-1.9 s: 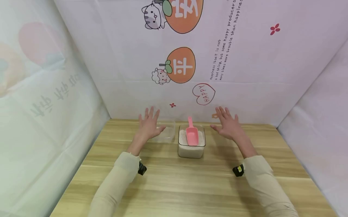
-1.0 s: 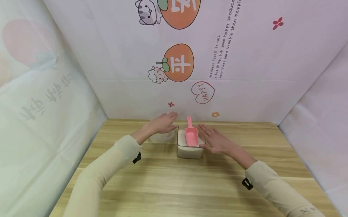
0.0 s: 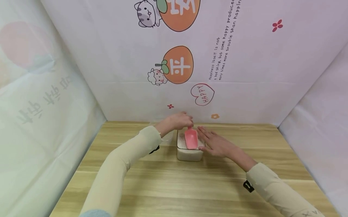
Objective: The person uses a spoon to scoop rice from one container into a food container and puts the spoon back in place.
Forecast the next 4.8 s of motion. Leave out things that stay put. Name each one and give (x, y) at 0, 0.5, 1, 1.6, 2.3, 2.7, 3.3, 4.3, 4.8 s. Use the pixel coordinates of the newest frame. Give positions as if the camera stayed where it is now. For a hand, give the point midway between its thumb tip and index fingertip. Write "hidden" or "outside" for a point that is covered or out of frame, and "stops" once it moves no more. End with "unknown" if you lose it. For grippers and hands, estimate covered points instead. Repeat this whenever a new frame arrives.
pink plastic scoop: (191, 137) (188, 136) (185, 136) (184, 133) (184, 135) (185, 138) (184, 141) (184, 139) (184, 136)
left hand: (191, 127) (183, 126) (176, 132) (179, 132) (182, 133) (183, 137) (179, 141) (177, 141) (176, 140)

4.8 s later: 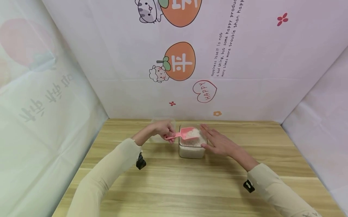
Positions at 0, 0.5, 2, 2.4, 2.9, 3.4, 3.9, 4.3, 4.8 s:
pink plastic scoop: (186, 134) (184, 132) (161, 129) (156, 130) stops
left hand: (178, 138) (177, 138) (155, 137) (151, 137) stops

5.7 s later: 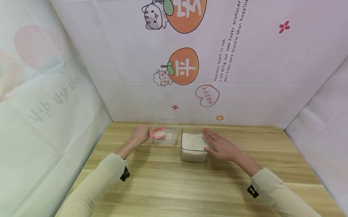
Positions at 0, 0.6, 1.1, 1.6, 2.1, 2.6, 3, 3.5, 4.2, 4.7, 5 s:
pink plastic scoop: (157, 133) (158, 132) (158, 131) (158, 128) (163, 128) (172, 127) (180, 128) (188, 134) (192, 137) (192, 141) (193, 142)
left hand: (150, 137) (151, 135) (151, 134) (149, 132) (156, 133) (163, 130) (169, 130) (178, 133) (186, 133) (187, 135) (186, 137)

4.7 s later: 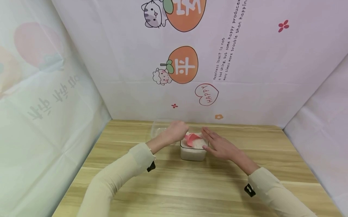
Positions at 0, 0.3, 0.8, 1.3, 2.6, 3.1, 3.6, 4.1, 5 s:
pink plastic scoop: (191, 139) (192, 141) (191, 142) (189, 141) (183, 135) (180, 135) (171, 132) (163, 130) (155, 129)
left hand: (186, 133) (185, 135) (183, 141) (181, 142) (175, 139) (171, 140) (163, 137) (156, 136) (150, 135)

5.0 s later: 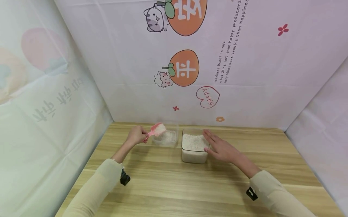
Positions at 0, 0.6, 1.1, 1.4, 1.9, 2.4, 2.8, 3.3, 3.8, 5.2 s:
pink plastic scoop: (156, 131) (155, 130) (154, 130) (155, 131) (155, 131) (155, 131) (155, 131) (156, 131) (157, 132) (163, 134)

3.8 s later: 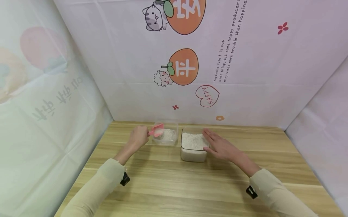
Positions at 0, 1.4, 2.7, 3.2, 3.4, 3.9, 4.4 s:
pink plastic scoop: (157, 131) (162, 133) (164, 131) (172, 127) (177, 127) (185, 129) (189, 132)
left hand: (152, 136) (156, 135) (154, 132) (164, 130) (168, 129) (177, 127) (183, 129)

